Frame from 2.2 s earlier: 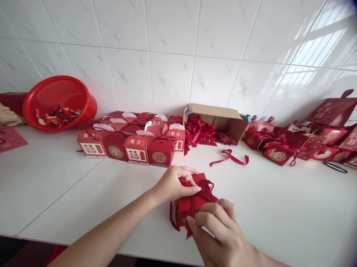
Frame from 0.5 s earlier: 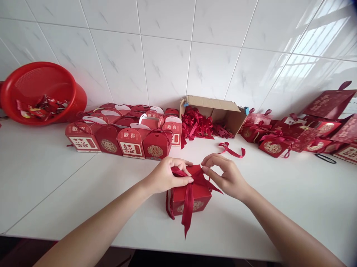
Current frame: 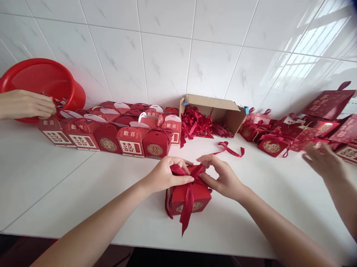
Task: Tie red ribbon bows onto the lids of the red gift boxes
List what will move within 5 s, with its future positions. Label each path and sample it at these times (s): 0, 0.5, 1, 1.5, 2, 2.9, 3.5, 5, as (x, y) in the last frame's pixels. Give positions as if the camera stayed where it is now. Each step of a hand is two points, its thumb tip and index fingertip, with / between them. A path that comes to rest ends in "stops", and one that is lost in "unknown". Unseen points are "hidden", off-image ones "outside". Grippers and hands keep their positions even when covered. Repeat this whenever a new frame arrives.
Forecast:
red gift box with cord handle: (190, 195) (191, 197) (190, 197) (189, 199) (187, 200) (188, 200) (281, 146) (281, 146)
left hand: (194, 180)/(186, 179) (197, 181)/(185, 179) (197, 180)/(180, 176) (191, 168)/(177, 176) (197, 180)/(184, 182) (198, 179)/(183, 177) (172, 144)/(181, 152) (177, 146)/(181, 154)
right hand: (203, 174)/(199, 163) (202, 167)/(203, 174) (205, 167)/(202, 164) (207, 167)/(206, 170) (210, 169)/(209, 172) (206, 169)/(209, 174) (217, 186)/(200, 162) (285, 114)/(275, 115)

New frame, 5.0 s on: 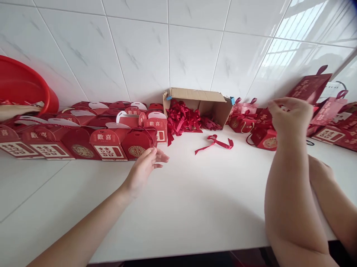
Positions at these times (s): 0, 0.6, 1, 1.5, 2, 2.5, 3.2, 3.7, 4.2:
red gift box with cord handle: (139, 145) (143, 145) (158, 156) (177, 155) (183, 152) (182, 157) stops
red satin ribbon: (215, 142) (233, 130) (229, 127) (223, 122) (223, 135) (219, 148) (222, 149) (222, 152) (210, 162)
left hand: (156, 147)/(163, 156) (155, 141)/(144, 137) (158, 157)/(160, 146) (174, 152)/(178, 142) (189, 153)/(182, 139) (183, 148)/(189, 140) (185, 149)/(189, 142) (184, 145)/(188, 142) (181, 142)/(181, 147)
right hand: (267, 103)/(258, 105) (248, 108)/(253, 106) unknown

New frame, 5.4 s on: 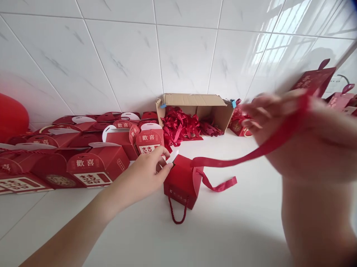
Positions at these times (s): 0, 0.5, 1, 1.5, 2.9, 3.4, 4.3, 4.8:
red gift box with cord handle: (182, 182) (190, 187) (192, 190) (192, 188) (186, 188) (192, 204) (187, 196) (188, 196)
red satin ribbon: (234, 162) (219, 188) (218, 191) (159, 167) (204, 173) (200, 188) (192, 185) (191, 185)
left hand: (175, 164)/(170, 162) (177, 165)/(176, 155) (179, 165)/(173, 175) (137, 131)/(134, 127) (156, 182)/(157, 184) (154, 205)/(158, 208) (161, 196)/(162, 202) (156, 201)/(150, 208)
right hand: (270, 114)/(260, 128) (184, 159)/(183, 167) (181, 165)/(179, 174) (222, 180)/(223, 172) (208, 167)/(218, 175) (205, 183)/(214, 189) (205, 181)/(212, 190) (209, 180)/(222, 187)

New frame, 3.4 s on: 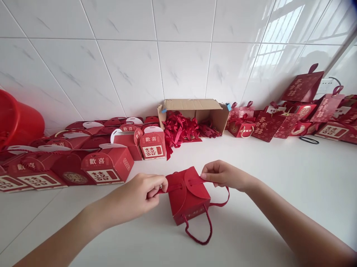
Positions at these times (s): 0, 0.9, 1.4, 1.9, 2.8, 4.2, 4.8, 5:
red gift box with cord handle: (189, 195) (185, 190) (186, 191) (186, 191) (187, 190) (186, 192) (185, 197) (185, 208)
red satin ribbon: (195, 182) (189, 181) (189, 181) (180, 183) (184, 180) (178, 178) (174, 177) (175, 180)
left hand: (156, 196)/(159, 198) (162, 190)/(162, 195) (157, 195)/(152, 200) (143, 192)/(141, 198) (147, 188)/(159, 188) (132, 184)/(130, 197) (113, 162)/(106, 185) (113, 140)/(122, 153)
right hand: (199, 176)/(208, 183) (200, 176)/(207, 185) (204, 176)/(217, 183) (207, 176)/(224, 181) (205, 177)/(219, 183) (236, 162)/(243, 172) (243, 151)/(241, 163) (247, 142)/(234, 144)

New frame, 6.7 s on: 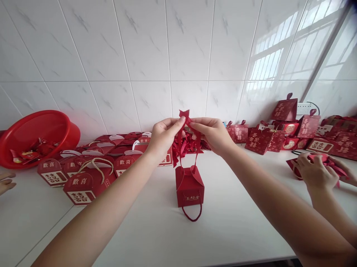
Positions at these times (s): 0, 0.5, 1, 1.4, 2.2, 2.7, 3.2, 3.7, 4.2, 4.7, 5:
red satin ribbon: (186, 123) (189, 136) (186, 143) (189, 169) (190, 177) (191, 176) (192, 178) (205, 170) (199, 168) (195, 171) (193, 172)
left hand: (186, 118)/(185, 127) (186, 135)/(185, 131) (182, 136)/(183, 135) (145, 162)/(149, 158) (186, 178)/(178, 179) (187, 178)/(176, 179) (186, 186)/(171, 182) (197, 182)/(190, 173) (192, 165)/(192, 157) (186, 170)/(181, 169) (186, 172)/(180, 172)
right hand: (190, 124)/(189, 125) (197, 129)/(191, 136) (193, 144)/(186, 147) (233, 162)/(235, 170) (197, 174)/(205, 183) (203, 174)/(209, 181) (207, 176)/(216, 180) (209, 169)/(210, 176) (203, 173)/(201, 172) (195, 172)/(195, 178) (194, 174)/(193, 178)

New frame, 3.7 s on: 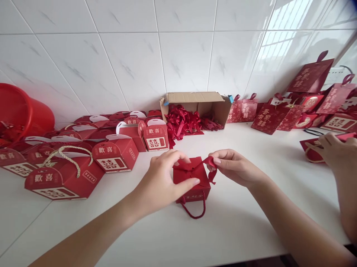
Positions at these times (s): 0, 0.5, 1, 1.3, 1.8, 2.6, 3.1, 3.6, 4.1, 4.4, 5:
red gift box with cord handle: (192, 180) (189, 184) (190, 183) (190, 183) (190, 184) (190, 189) stops
red satin ribbon: (208, 162) (199, 159) (193, 162) (191, 163) (191, 164) (188, 163) (194, 163) (193, 166) (190, 165) stops
left hand: (196, 178)/(187, 165) (190, 156)/(189, 144) (181, 162)/(175, 160) (182, 163)/(174, 162) (177, 162)/(172, 164) (199, 154)/(205, 152) (193, 160)/(190, 159) (190, 171)/(188, 171) (184, 169)/(183, 172) (183, 168)/(183, 170) (190, 173)/(187, 173)
right hand: (214, 162)/(214, 171) (204, 167)/(201, 164) (194, 165)/(193, 170) (193, 168)/(191, 171) (195, 168)/(188, 171) (191, 174)/(191, 181) (192, 164)/(192, 179) (193, 165)/(196, 165) (192, 171)/(189, 170) (191, 169)/(187, 176) (194, 166)/(187, 171)

